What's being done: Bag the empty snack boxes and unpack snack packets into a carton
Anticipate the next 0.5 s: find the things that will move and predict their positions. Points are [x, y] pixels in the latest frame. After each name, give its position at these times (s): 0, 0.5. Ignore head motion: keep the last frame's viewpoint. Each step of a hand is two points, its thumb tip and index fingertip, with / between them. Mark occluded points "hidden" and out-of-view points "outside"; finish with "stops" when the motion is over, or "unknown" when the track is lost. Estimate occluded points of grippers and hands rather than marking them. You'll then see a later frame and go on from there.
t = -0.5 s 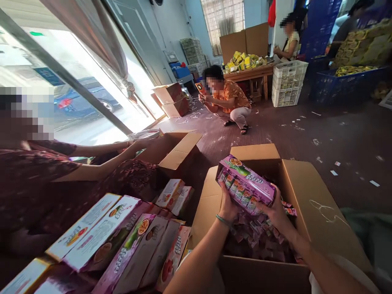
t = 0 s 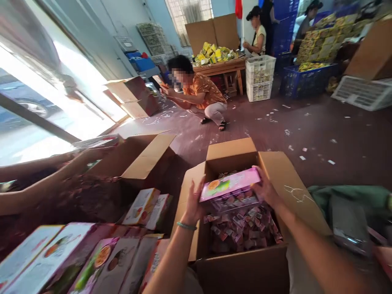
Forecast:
purple passion fruit snack box: [231, 191] [218, 197]
left hand: [194, 182]/[207, 178] [178, 181]/[193, 174]

